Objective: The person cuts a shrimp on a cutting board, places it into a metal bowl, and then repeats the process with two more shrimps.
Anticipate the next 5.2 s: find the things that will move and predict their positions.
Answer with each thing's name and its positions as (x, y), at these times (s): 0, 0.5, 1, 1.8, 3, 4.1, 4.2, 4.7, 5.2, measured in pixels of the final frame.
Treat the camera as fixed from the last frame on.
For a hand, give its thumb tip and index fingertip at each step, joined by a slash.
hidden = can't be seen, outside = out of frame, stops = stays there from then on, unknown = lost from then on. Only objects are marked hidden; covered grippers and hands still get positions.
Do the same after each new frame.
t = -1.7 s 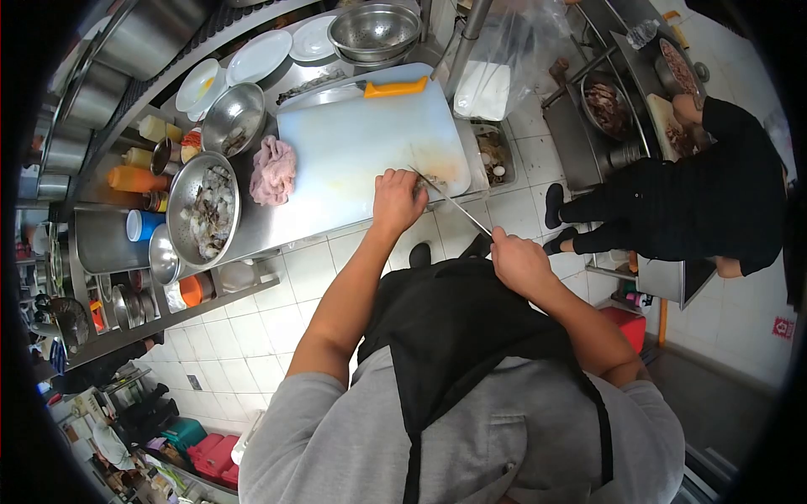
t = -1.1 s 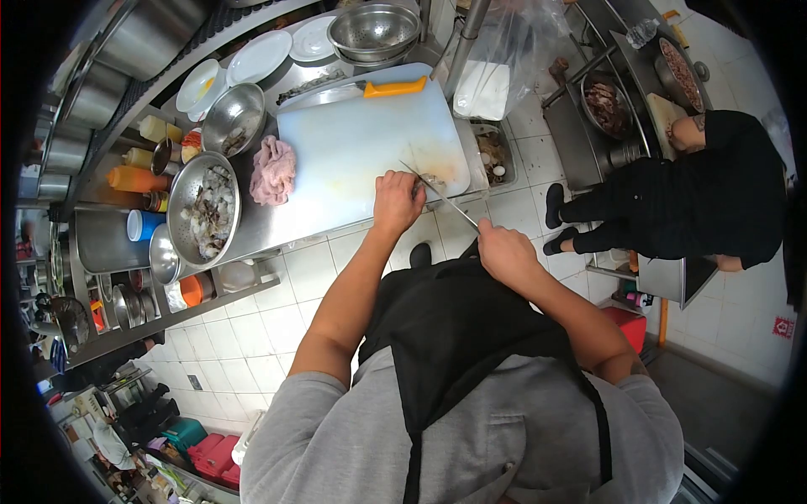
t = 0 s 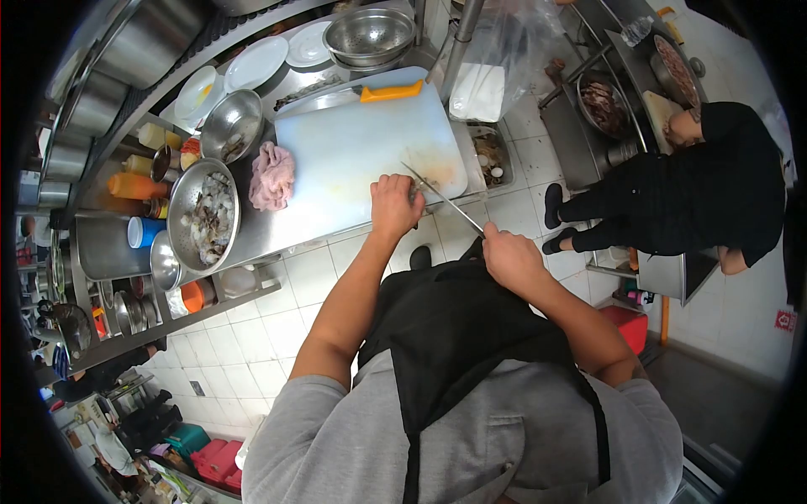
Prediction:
long chef's knife with yellow handle: (458, 209) (452, 209) (461, 213) (461, 208) (463, 195) stops
raw peeled shrimp: (420, 186) (419, 188) (423, 185) (430, 181) (412, 179) (424, 168) stops
left hand: (417, 193)/(412, 185) (416, 195)/(411, 185) (421, 190)/(414, 185) (426, 186)/(419, 179) (397, 190)/(389, 187) (420, 175)/(414, 175) stops
right hand: (488, 242)/(497, 240) (483, 241)/(488, 237) (499, 248)/(499, 243) (496, 245)/(496, 238) (493, 228)/(497, 223) stops

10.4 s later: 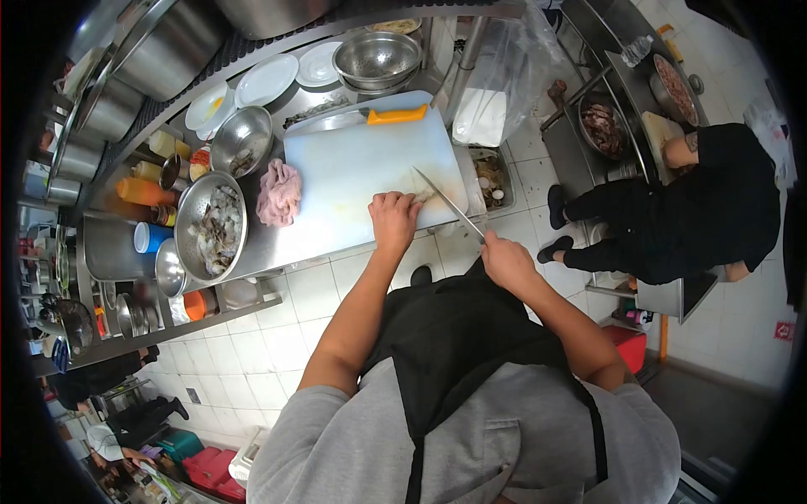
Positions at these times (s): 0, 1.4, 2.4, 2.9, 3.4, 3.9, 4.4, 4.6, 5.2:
long chef's knife with yellow handle: (462, 215) (445, 223) (445, 222) (463, 213) (448, 223) stops
right hand: (487, 248)/(493, 245) (476, 254)/(480, 249) (475, 254)/(480, 251) (488, 247)/(494, 244) (480, 254)/(484, 249) stops

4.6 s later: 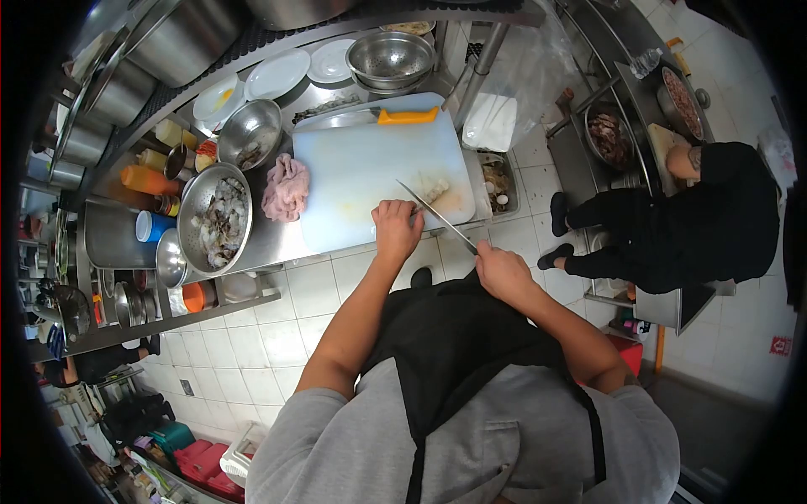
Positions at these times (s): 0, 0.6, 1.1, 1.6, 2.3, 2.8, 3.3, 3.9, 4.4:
long chef's knife with yellow handle: (453, 229) (453, 231) (464, 218) (463, 221) (471, 206) (481, 211) (512, 228) (529, 246) (505, 221)
raw peeled shrimp: (431, 193) (431, 193) (436, 190) (437, 189) (433, 194) (431, 197) (372, 173) (251, 132) (251, 132)
left hand: (419, 213)/(414, 208) (419, 213)/(416, 208) (431, 202)/(424, 196) (431, 201)/(424, 198) (434, 198)/(427, 191) (429, 207)/(413, 193) (371, 181)/(361, 180) (218, 147)/(211, 147) (231, 234)/(222, 232)
right hand: (479, 259)/(487, 255) (482, 260)/(487, 257) (489, 247)/(497, 245) (491, 253)/(494, 249) (497, 241)/(503, 238) (502, 245)/(507, 242) (519, 259)/(526, 255) (536, 277)/(545, 277) (518, 252)/(527, 250)

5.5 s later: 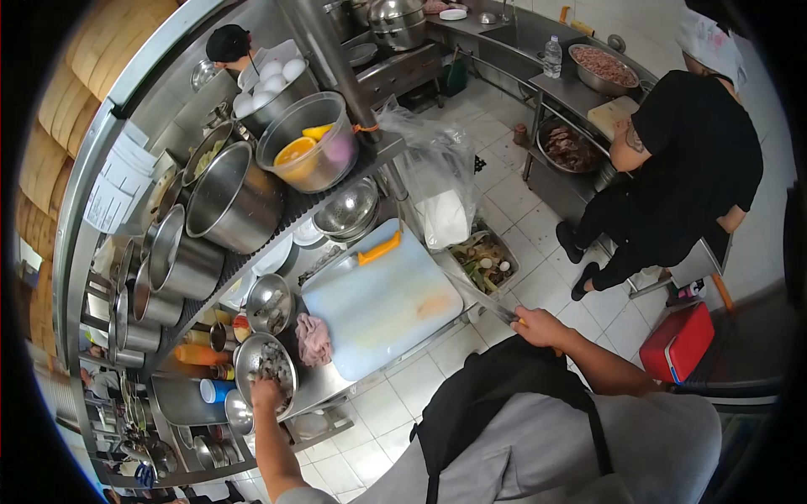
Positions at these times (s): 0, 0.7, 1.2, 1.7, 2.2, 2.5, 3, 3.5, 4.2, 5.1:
long chef's knife with yellow handle: (493, 306) (524, 288) (510, 286) (477, 275) (474, 281) (485, 294) (475, 324) (474, 346) (481, 354) (491, 346)
raw grey shrimp: hidden (433, 304) (440, 286) (448, 294) (442, 297) (442, 295) (441, 290) (442, 294) hidden (443, 292)
left hand: (282, 392)/(276, 384) (442, 313)/(426, 309) (449, 286)/(436, 292) (458, 311)/(441, 285) stops
right hand: (514, 325)/(519, 317) (546, 302)/(550, 298) (533, 296)/(537, 295) (497, 278)/(504, 278) (497, 283)/(504, 282) (508, 299)/(515, 300) (492, 344)/(499, 348) (487, 368)/(493, 374) (494, 373)/(502, 377) (506, 362)/(515, 363)

